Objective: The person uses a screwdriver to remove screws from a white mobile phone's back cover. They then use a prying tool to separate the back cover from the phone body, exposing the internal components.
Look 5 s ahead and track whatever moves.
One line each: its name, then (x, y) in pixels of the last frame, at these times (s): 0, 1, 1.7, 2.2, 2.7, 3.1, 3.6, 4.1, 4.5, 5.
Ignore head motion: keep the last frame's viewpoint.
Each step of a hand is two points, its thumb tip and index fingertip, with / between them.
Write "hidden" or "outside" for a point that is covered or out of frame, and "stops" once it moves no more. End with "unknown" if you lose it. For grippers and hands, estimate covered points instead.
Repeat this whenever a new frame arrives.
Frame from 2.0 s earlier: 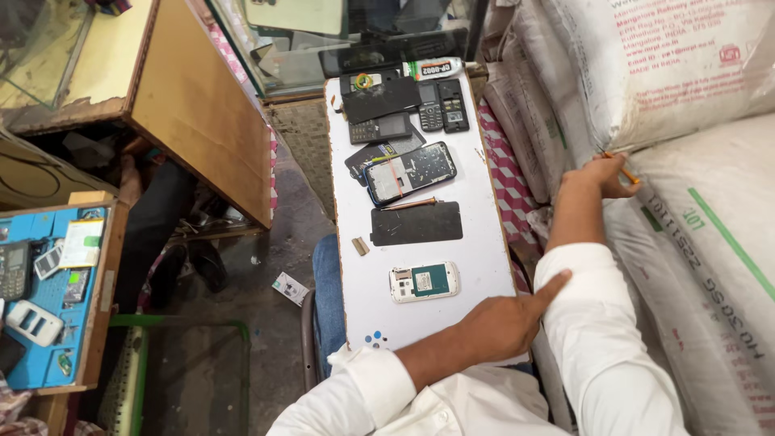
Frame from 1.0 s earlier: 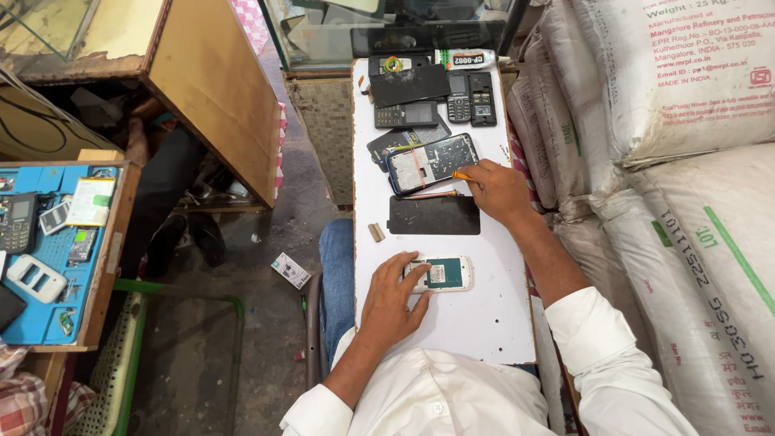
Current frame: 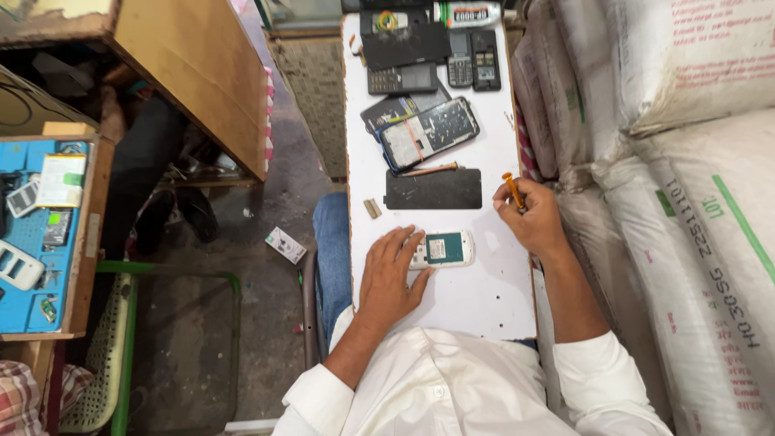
orange-handled screwdriver: (515, 194) (485, 245) (498, 236) (536, 226) (508, 231) (505, 231) (502, 230) (506, 230) (503, 229) (499, 232)
right hand: (494, 203)/(497, 201) (471, 248)/(472, 242) (485, 241)/(483, 233) (514, 226)/(522, 219) (493, 236)/(534, 224) (490, 232)/(529, 221) (487, 233)/(524, 221) (491, 231)/(530, 221) (488, 231)/(527, 219) (481, 236)/(519, 226)

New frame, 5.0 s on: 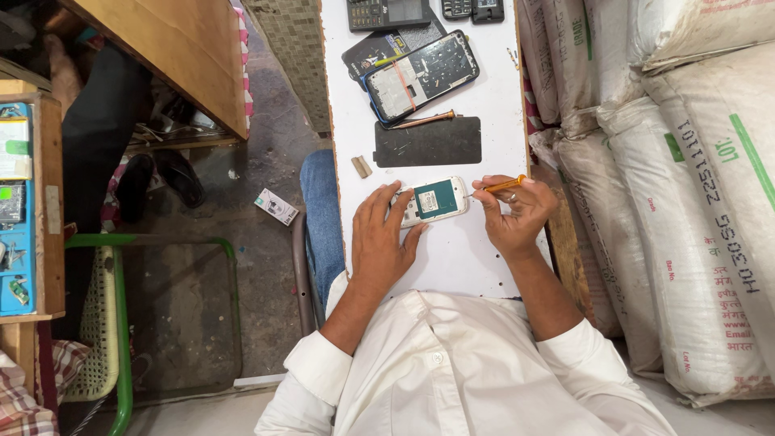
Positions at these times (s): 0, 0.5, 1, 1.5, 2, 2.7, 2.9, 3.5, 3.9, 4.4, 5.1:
orange-handled screwdriver: (499, 187) (498, 188) (493, 194) (480, 191) (485, 187) (471, 185) (481, 184) (479, 188) (470, 186) (481, 185) (484, 182)
right hand: (480, 191)/(521, 179) (480, 193)/(520, 183) (472, 198)/(506, 188) (461, 203)/(477, 185) (463, 198)/(499, 177) (459, 196)/(485, 176) (459, 196)/(493, 173) (459, 196)/(487, 177) (450, 196)/(475, 178) (475, 193)/(497, 172) (465, 197)/(495, 169)

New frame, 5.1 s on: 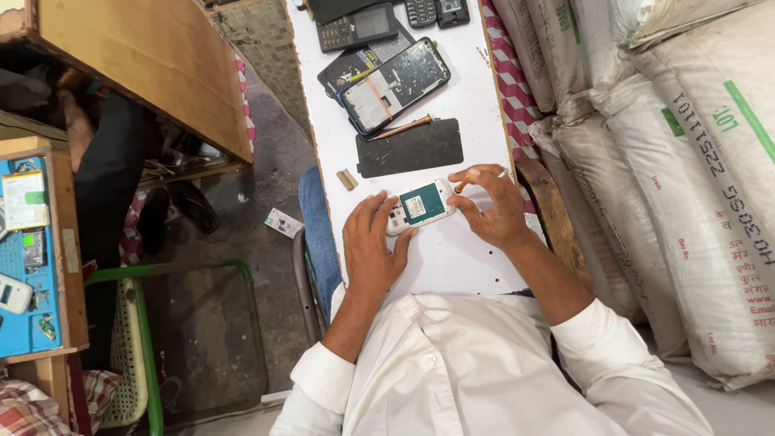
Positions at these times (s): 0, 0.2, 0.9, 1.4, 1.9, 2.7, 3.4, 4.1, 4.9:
orange-handled screwdriver: (463, 184) (466, 180) (460, 178) (446, 181) (450, 179) (448, 185) (455, 185) (457, 182) (495, 175)
right hand: (448, 200)/(471, 171) (450, 195)/(478, 163) (453, 185)/(466, 160) (444, 189)/(458, 163) (444, 189)/(461, 158) (445, 184)/(463, 160) (449, 194)/(466, 169) (454, 196)/(471, 170) (482, 186)/(514, 154)

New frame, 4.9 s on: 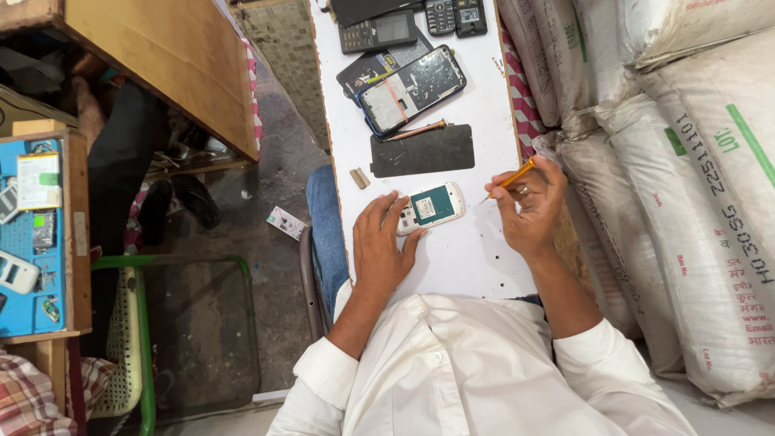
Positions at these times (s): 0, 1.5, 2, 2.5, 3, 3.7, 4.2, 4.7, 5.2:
orange-handled screwdriver: (511, 179) (516, 233) (504, 244) (491, 222) (473, 204) (475, 208) (510, 177) (498, 177) (488, 180)
right hand: (497, 189)/(532, 158) (510, 235)/(507, 227) (506, 240)/(502, 232) (486, 218)/(484, 209) (472, 206)/(463, 198) (471, 208)/(462, 197) (500, 186)/(502, 176) (483, 180)/(520, 160) (475, 185)/(507, 164)

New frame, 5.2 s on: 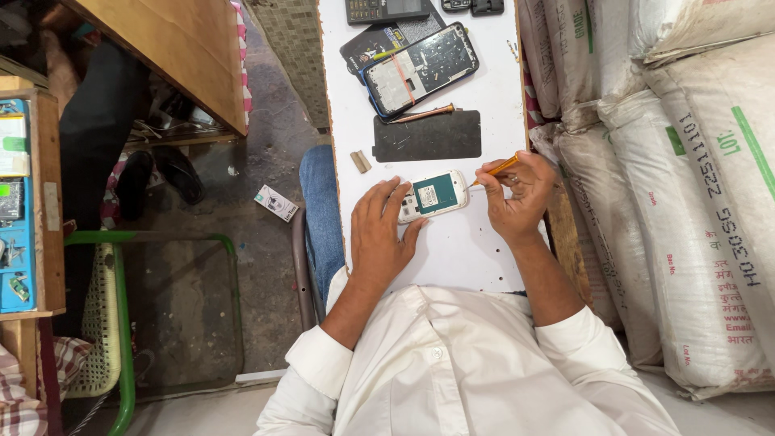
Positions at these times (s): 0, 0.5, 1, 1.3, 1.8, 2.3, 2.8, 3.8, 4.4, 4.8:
orange-handled screwdriver: (498, 170) (481, 173) (484, 176) (481, 179) (484, 182) (488, 176) (478, 183) (478, 181) (482, 177) (412, 120)
right hand: (483, 174)/(520, 154) (470, 188)/(496, 166) (456, 191)/(494, 164) (457, 197)/(493, 170) (459, 195)/(489, 170) (462, 193)/(496, 165) (459, 196)/(486, 170) (465, 193)/(487, 171) (473, 180)/(496, 159) (407, 122)/(401, 105)

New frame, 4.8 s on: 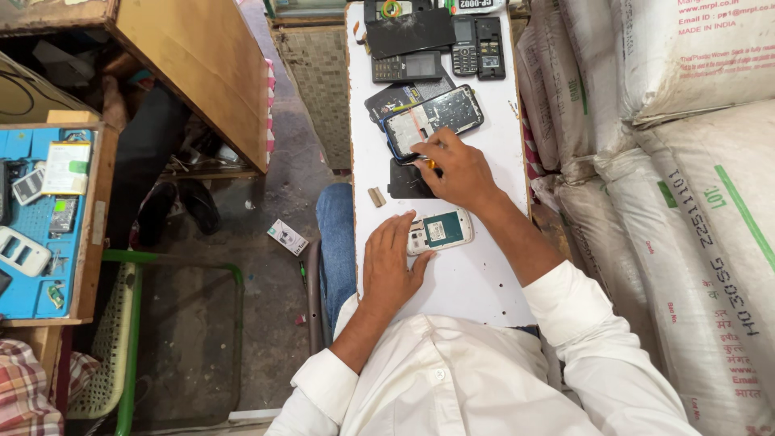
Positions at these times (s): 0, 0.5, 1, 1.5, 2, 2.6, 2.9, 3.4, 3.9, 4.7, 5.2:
orange-handled screwdriver: (426, 162) (418, 164) (419, 151) (418, 158) (413, 150) (412, 139) (462, 158) (487, 206) (485, 234) (433, 264) (430, 264)
thin copper-colored screwdriver: (412, 161) hidden hidden hidden hidden hidden (427, 162) (437, 163) stops
right hand: (421, 164)/(417, 149) (417, 165)/(408, 154) (408, 160)/(408, 151) (405, 159)/(403, 146) (405, 156)/(409, 149) (407, 148)/(413, 142) (441, 164)/(448, 164) (469, 212)/(475, 208) (465, 231)/(463, 224) (423, 263)/(419, 255) (421, 262)/(415, 256)

